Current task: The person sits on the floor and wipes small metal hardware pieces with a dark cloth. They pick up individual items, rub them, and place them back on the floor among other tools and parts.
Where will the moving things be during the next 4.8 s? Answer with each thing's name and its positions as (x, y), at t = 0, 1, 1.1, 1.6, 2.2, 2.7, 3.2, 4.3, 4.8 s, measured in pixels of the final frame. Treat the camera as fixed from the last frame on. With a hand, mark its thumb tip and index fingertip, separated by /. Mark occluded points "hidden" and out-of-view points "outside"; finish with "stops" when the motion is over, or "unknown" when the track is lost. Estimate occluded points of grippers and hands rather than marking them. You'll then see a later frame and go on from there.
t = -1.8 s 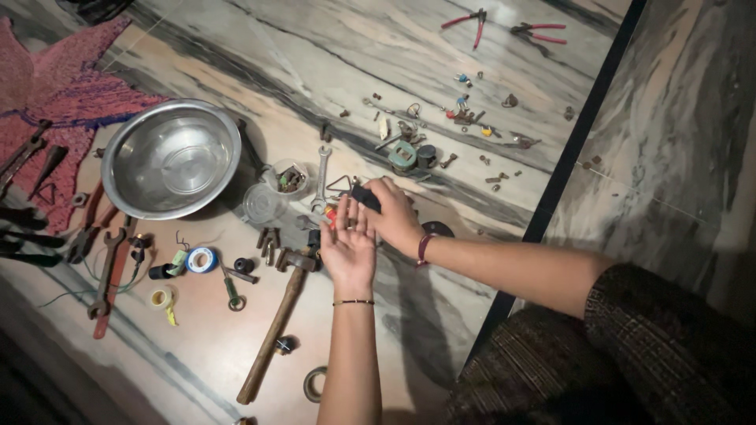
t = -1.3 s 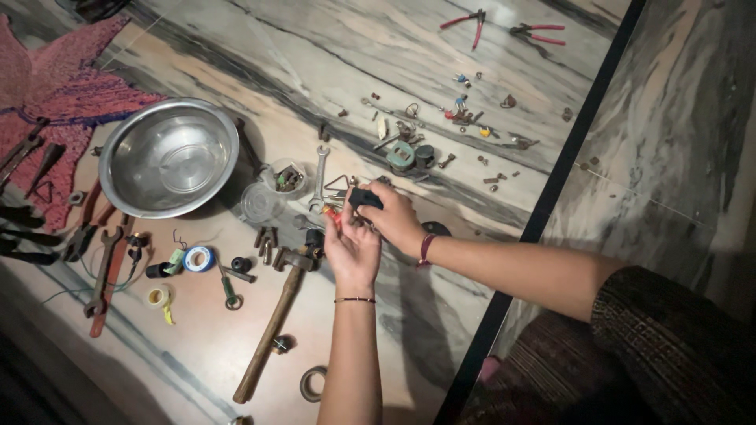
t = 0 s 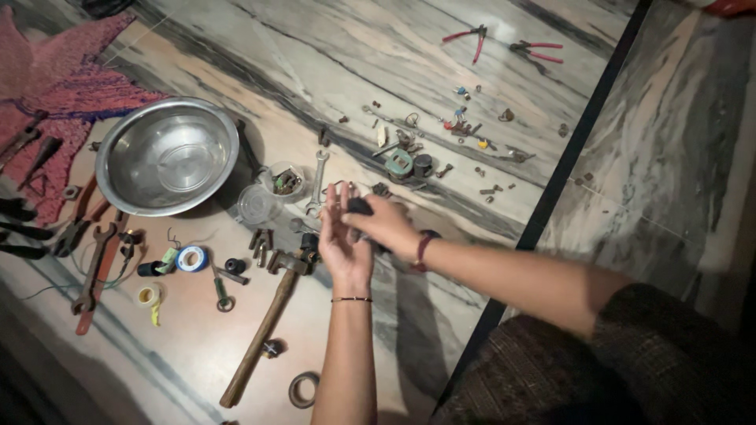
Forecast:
dark cloth: (361, 211) (334, 207) (332, 206) (332, 214) (310, 219) (316, 230) (323, 234) (364, 217) (386, 202)
handful of small nuts and bolts: (352, 235) hidden hidden hidden hidden hidden hidden (291, 185) hidden
left hand: (320, 210)/(330, 185) (310, 203)/(305, 182) (317, 197)/(309, 179) (303, 188)/(305, 161) (289, 213)/(304, 197) (300, 209)/(318, 196) (309, 222)/(325, 210) (279, 192)/(289, 186) (346, 190)/(356, 185)
right hand: (347, 219)/(358, 218) (315, 212)/(316, 215) (314, 212)/(312, 217) (315, 202)/(311, 208) (305, 233)/(309, 203) (319, 241)/(313, 223) (328, 245)/(324, 236) (358, 215)/(355, 214) (384, 216)/(388, 210)

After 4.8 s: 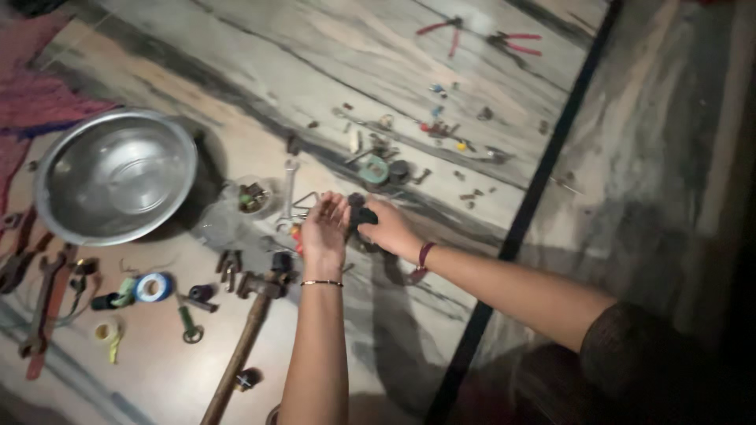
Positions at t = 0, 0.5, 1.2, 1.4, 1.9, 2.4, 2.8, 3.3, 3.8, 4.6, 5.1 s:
dark cloth: (361, 214) (458, 212) (467, 206) (439, 211) (427, 213) (316, 226) (224, 260) (247, 259) (278, 248) (278, 258) (287, 231)
handful of small rusty bolts: (469, 197) hidden hidden hidden (419, 224) hidden hidden hidden hidden hidden (274, 283)
left hand: (319, 201)/(330, 195) (428, 211)/(431, 201) (431, 231)/(445, 206) (418, 242)/(427, 213) (391, 224)/(396, 213) (287, 247)/(317, 235) (228, 255)/(248, 227) (235, 251)/(240, 237) (247, 266)/(267, 228) (231, 272)/(252, 230) (264, 254)/(266, 228)
right hand: (360, 229)/(365, 222) (456, 215)/(461, 200) (464, 211)/(472, 201) (441, 219)/(444, 208) (423, 214)/(425, 206) (326, 238)/(323, 219) (236, 269)/(230, 244) (238, 275)/(239, 251) (273, 259)/(270, 230) (275, 277)/(267, 251) (274, 249)/(277, 234)

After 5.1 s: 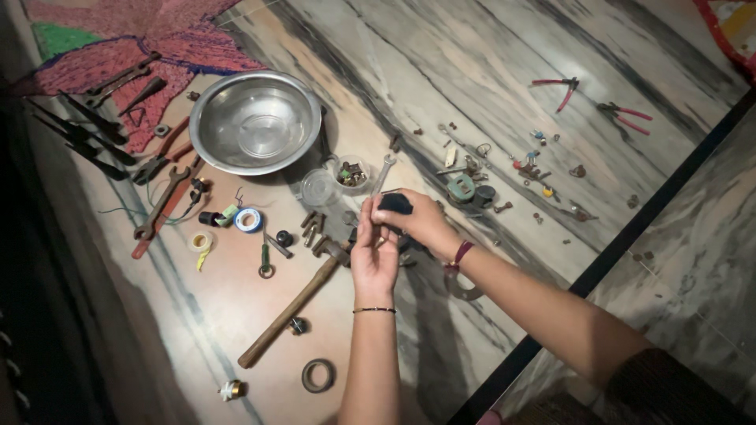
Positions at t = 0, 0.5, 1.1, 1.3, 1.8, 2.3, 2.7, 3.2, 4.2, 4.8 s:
dark cloth: (395, 205) (363, 241) (399, 198) (404, 206) (404, 205) (425, 198) (479, 223) (539, 243) (506, 235) (487, 231)
handful of small rusty bolts: (380, 240) (370, 226) (359, 213) (353, 200) (357, 176) hidden hidden hidden hidden hidden
left hand: (364, 220)/(369, 200) (337, 223)/(355, 207) (336, 203)/(354, 193) (327, 193)/(347, 183) (331, 187)/(352, 178) (395, 195)/(410, 188) (467, 218)/(477, 213) (523, 243)/(526, 235) (477, 231)/(495, 231) (432, 227)/(445, 221)
right hand: (381, 216)/(384, 206) (359, 252)/(355, 226) (393, 183)/(392, 181) (398, 192)/(398, 196) (398, 194)/(396, 194) (422, 207)/(428, 200) (475, 234)/(479, 226) (535, 251)/(546, 242) (504, 244)/(507, 232) (477, 227)/(470, 227)

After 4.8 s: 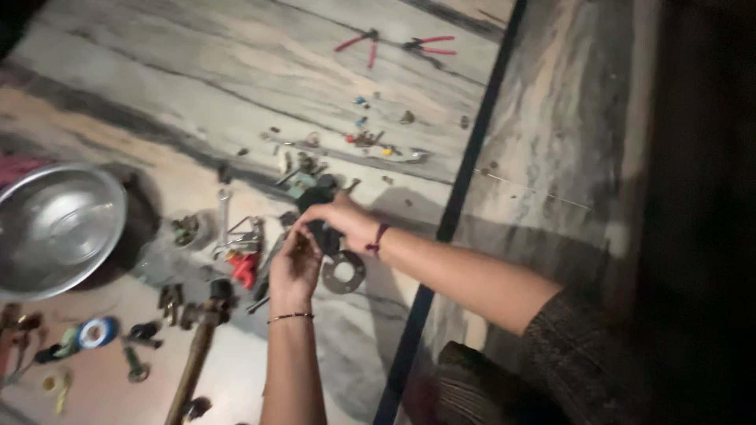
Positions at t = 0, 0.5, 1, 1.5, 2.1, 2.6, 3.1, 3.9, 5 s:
dark cloth: (319, 215) (278, 206) (222, 253) (239, 220) (217, 274) (199, 253) (207, 283) (228, 246) (235, 237)
handful of small metal nuts: (299, 248) (277, 255) hidden hidden hidden hidden hidden (235, 268) hidden
left hand: (289, 229)/(298, 219) (249, 252)/(270, 228) (196, 256)/(219, 229) (220, 248)/(237, 236) (210, 272)/(226, 249) (193, 271)/(210, 262) (201, 282)/(219, 256) (193, 280)/(217, 243) (217, 264)/(220, 255)
right hand: (305, 217)/(304, 219) (250, 206)/(266, 197) (229, 262)/(217, 241) (237, 237)/(241, 218) (224, 288)/(213, 270) (212, 271)/(199, 245) (219, 293)/(205, 270) (230, 255)/(224, 240) (227, 247)/(230, 237)

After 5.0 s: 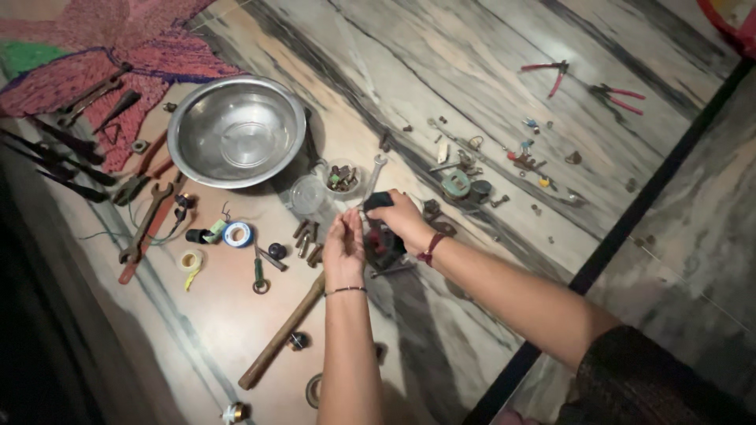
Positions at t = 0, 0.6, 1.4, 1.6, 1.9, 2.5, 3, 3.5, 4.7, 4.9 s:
dark cloth: (379, 207) (403, 220) (533, 222) (532, 224) (529, 230) (518, 235) (499, 247) (470, 257) (433, 212) (414, 230)
handful of small shiny nuts and screws: hidden hidden (459, 245) hidden hidden hidden hidden hidden (420, 245) (405, 247)
left hand: (337, 222)/(341, 216) (348, 208)/(356, 203) (471, 246)/(469, 240) (472, 245)/(470, 229) (476, 250)/(481, 238) (496, 291)/(501, 277) (474, 280)/(479, 271) (458, 272)/(456, 269) (375, 239)/(416, 218) (364, 242)/(402, 218)
right hand: (371, 213)/(373, 205) (392, 222)/(391, 217) (527, 225)/(530, 217) (527, 230)/(530, 223) (525, 234)/(528, 225) (515, 244)/(518, 235) (499, 258)/(498, 245) (473, 265)/(471, 257) (428, 222)/(432, 208) (409, 240)/(409, 223)

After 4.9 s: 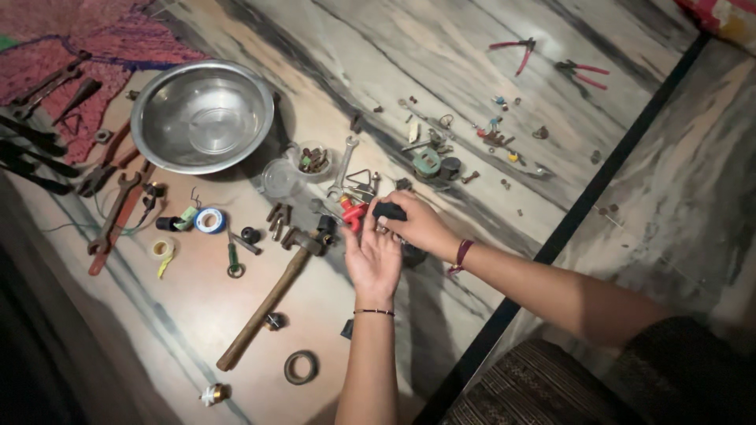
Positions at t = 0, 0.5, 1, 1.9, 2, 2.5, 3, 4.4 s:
handful of small shiny nuts and screws: (382, 229) (377, 232) (376, 231) (364, 238) (363, 239) (367, 234) (367, 233) (366, 220)
left hand: (340, 226)/(378, 200) (336, 225)/(368, 199) (355, 221)/(366, 198) (362, 236)/(361, 192) (359, 236)/(361, 191) (336, 216)/(370, 188) (330, 216)/(367, 187) (331, 215)/(365, 185)
right hand: (386, 222)/(385, 205) (379, 225)/(381, 203) (383, 222)/(382, 209) (380, 226)/(374, 207) (378, 230)/(370, 212) (387, 235)/(370, 218) (372, 239)/(373, 219) (374, 227)/(370, 214)

